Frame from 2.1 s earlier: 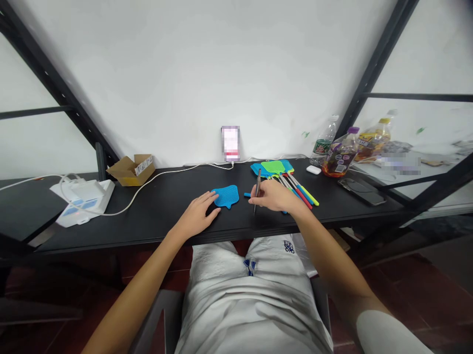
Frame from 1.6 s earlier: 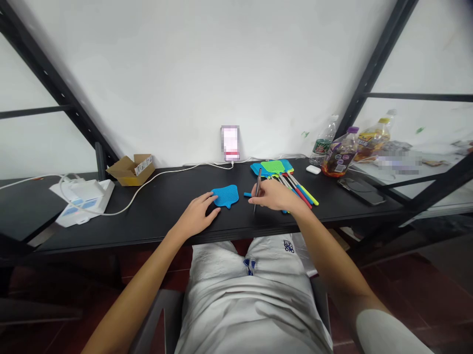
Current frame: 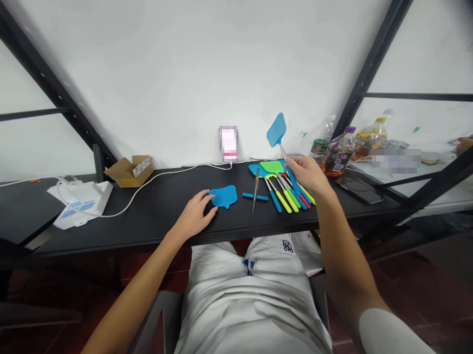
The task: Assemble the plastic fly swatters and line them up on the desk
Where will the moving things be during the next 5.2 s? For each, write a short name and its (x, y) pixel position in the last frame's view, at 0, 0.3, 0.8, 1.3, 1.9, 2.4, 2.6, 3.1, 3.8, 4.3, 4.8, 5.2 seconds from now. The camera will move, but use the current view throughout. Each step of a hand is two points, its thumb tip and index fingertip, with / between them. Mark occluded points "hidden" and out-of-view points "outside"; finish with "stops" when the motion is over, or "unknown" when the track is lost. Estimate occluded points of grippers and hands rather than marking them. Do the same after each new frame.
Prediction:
blue mesh swatter head: (276, 130) (348, 87) (272, 109) (318, 130) (352, 87) (275, 145) (273, 149) (271, 167) stops
metal swatter rod: (285, 155) (310, 143) (251, 202) (259, 207) (320, 189) (290, 185) (288, 187) (287, 189) hidden hidden hidden hidden
blue swatter handle grip: (293, 182) (285, 181) (238, 245) (238, 234) (210, 214) (198, 199) (198, 199) (199, 199) (242, 246) (295, 192) (298, 197) (302, 201)
left hand: (216, 208)/(216, 197) (206, 203)/(213, 203) (240, 261)/(243, 234) (236, 245)/(240, 237) (215, 210)/(212, 214) (201, 203)/(195, 210) (201, 203)/(195, 210) (202, 203)/(196, 210) (245, 249)/(235, 255) (242, 237)/(239, 246) (241, 232)/(238, 242) (239, 228)/(235, 239)
right hand: (286, 160)/(287, 172) (294, 152)/(296, 160) (246, 227)/(242, 232) (251, 208)/(254, 224) (314, 161)/(314, 180) (277, 172)/(294, 180) (277, 176)/(291, 182) (277, 183)/(284, 187) (242, 242)/(246, 241) (286, 177)/(293, 181) (278, 181)/(282, 182) (270, 177)/(265, 181)

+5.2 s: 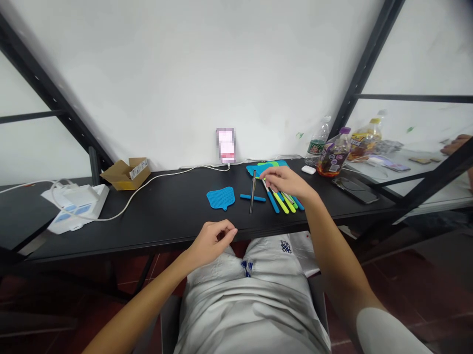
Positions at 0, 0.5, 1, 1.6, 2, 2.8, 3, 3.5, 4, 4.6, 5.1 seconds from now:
metal swatter rod: (253, 192) (242, 203) (220, 204) (205, 204) (197, 202) (202, 201) (200, 197) (203, 197) (188, 199) stops
blue swatter handle grip: (253, 198) (248, 197) (243, 196) (239, 210) (236, 228) (229, 219) (217, 226) (214, 230) (212, 216) stops
left hand: (235, 230)/(232, 241) (234, 229)/(232, 215) (225, 215)/(227, 215) (210, 204)/(216, 208) (202, 200)/(207, 203) (219, 213)/(222, 208) (212, 205)/(215, 211) (213, 205)/(213, 213) (202, 200)/(202, 207) stops
right hand: (266, 178)/(261, 182) (238, 203)/(239, 209) (245, 198)/(244, 194) (247, 214)/(243, 213) (239, 232)/(238, 229) (227, 222)/(225, 218) (230, 203)/(226, 208) (227, 222)/(228, 211) (217, 227)/(226, 229) (216, 225)/(223, 226) (215, 224)/(220, 223)

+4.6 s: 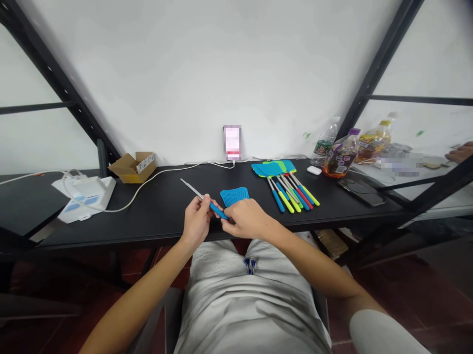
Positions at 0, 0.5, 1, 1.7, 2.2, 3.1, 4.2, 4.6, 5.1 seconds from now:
blue mesh swatter head: (234, 196) (234, 196) (234, 196) (234, 196) (236, 202) (265, 164) (257, 164) (253, 166) (215, 150)
metal swatter rod: (198, 194) (198, 194) (199, 194) (200, 192) (208, 190) (231, 201) (233, 202) (231, 201) (201, 185)
blue swatter handle grip: (220, 212) (220, 213) (220, 213) (217, 219) (210, 223) (211, 236) (209, 238) (209, 237) (185, 226)
left hand: (212, 195)/(211, 202) (213, 196)/(211, 202) (214, 196)/(212, 202) (212, 195)/(212, 205) (215, 196)/(218, 198) (231, 208)/(229, 218) (231, 211)/(227, 221) (230, 210)/(226, 220) (203, 196)/(202, 201)
right hand: (223, 220)/(230, 221) (222, 219)/(226, 219) (220, 219)/(227, 219) (219, 212)/(230, 217) (236, 223)/(241, 204) (270, 160)/(268, 174) (247, 175)/(248, 182) (241, 180)/(244, 186) (251, 180)/(252, 185)

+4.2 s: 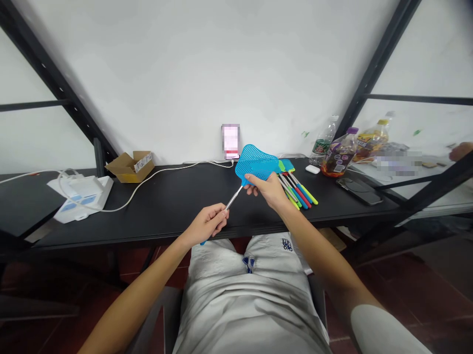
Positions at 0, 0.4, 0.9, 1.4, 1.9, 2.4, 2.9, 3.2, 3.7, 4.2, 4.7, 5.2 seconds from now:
blue mesh swatter head: (256, 163) (251, 165) (213, 149) (186, 171) (185, 176) stops
metal swatter rod: (231, 202) (229, 200) (200, 184) (177, 191) stops
blue swatter handle grip: (207, 237) (207, 237) (183, 225) (163, 222) (167, 222) (168, 223) (167, 223) (168, 220) (169, 214) stops
blue mesh swatter head: (270, 167) (270, 167) (270, 167) (270, 167) (260, 169) (260, 167) (253, 153) (220, 187) (223, 205) (223, 205) (202, 190) (209, 199)
metal swatter rod: hidden hidden hidden hidden hidden hidden (271, 170) (247, 188) (241, 204) (237, 204) (254, 185) (242, 186)
blue swatter handle grip: hidden hidden hidden hidden hidden hidden hidden (252, 192) (247, 200) (241, 209) (256, 190) (245, 190)
left hand: (229, 211)/(226, 220) (228, 209)/(225, 219) (201, 195)/(200, 201) (177, 199)/(175, 200) (178, 199)/(175, 199) (179, 197)/(176, 200) (175, 194)/(173, 196) (202, 198)/(194, 182) (209, 211)/(226, 204) (210, 210)/(225, 203) (196, 199)/(201, 191) (220, 211)/(219, 196)
right hand: (245, 174)/(246, 181) (239, 179)/(242, 185) (249, 179)/(250, 184) (280, 184)/(286, 185) (277, 185)/(281, 184) (275, 185)/(279, 184) (275, 176)/(276, 178) (255, 191)/(256, 196) (240, 210)/(245, 211) (238, 204)/(244, 209) (254, 185)/(258, 192) (238, 192)/(243, 199)

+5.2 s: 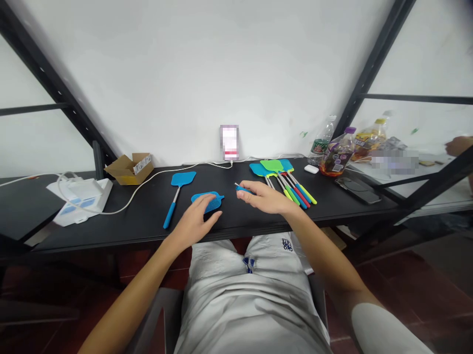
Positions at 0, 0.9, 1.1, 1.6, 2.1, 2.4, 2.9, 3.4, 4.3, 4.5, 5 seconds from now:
blue mesh swatter head: (208, 201) (206, 199) (206, 199) (206, 199) (206, 199) (206, 199) (216, 208) (224, 218) (253, 158) (253, 159) (248, 164)
metal swatter rod: (241, 187) (209, 206) (203, 204) (204, 208) (192, 200) (190, 185) (205, 183) (206, 186) (226, 197) (227, 197) (225, 202)
blue swatter handle grip: (243, 191) (240, 194) (246, 201) (240, 207) (225, 211) (209, 221) (203, 226) (196, 230) (200, 239) (199, 240) (204, 239)
left hand: (219, 212)/(218, 197) (226, 210)/(227, 209) (221, 205)/(221, 204) (225, 209)/(227, 206) (216, 204)/(218, 207) (207, 199)/(207, 206) (205, 197)/(208, 199) (207, 200)/(208, 206) (221, 210)/(225, 214) (221, 210)/(225, 213) (223, 213)/(221, 222)
right hand: (236, 193)/(242, 199) (230, 196)/(232, 205) (239, 208)/(248, 213) (233, 214)/(239, 219) (219, 222)/(220, 216) (221, 218)/(218, 198) (218, 235)/(226, 208) (240, 220)/(237, 218) (256, 166)/(249, 168) (255, 167)/(249, 167) (239, 178)/(238, 181)

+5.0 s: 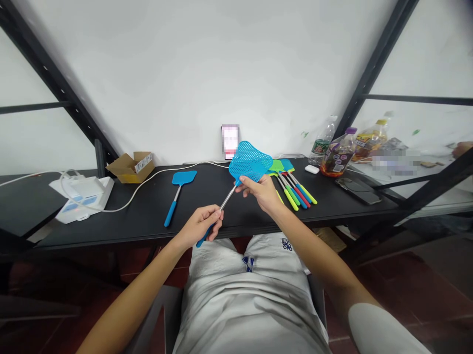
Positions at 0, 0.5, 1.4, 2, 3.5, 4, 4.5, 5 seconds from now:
blue mesh swatter head: (250, 162) (244, 164) (210, 172) (196, 175) (192, 176) stops
metal swatter rod: (226, 201) (223, 200) (200, 194) (190, 192) (189, 193) (189, 193) (189, 193) hidden
blue swatter handle grip: (205, 236) (201, 238) hidden hidden (182, 215) (182, 215) hidden hidden
blue mesh swatter head: (260, 169) (260, 169) (260, 169) (252, 169) (313, 123) (218, 178) (217, 191) (211, 185)
metal swatter rod: (269, 183) (269, 183) (268, 181) (261, 181) (278, 165) (251, 192) (250, 200) (243, 195)
blue swatter handle grip: (276, 199) (276, 199) (278, 203) (279, 202) (234, 215) (201, 205) (186, 205) (178, 206)
right hand: (241, 177)/(239, 180) (235, 181)/(233, 185) (265, 188)/(273, 188) (266, 187)/(271, 192) (277, 152)/(277, 165) (250, 199)/(250, 203) (247, 205)/(242, 210) (243, 195)/(251, 204)

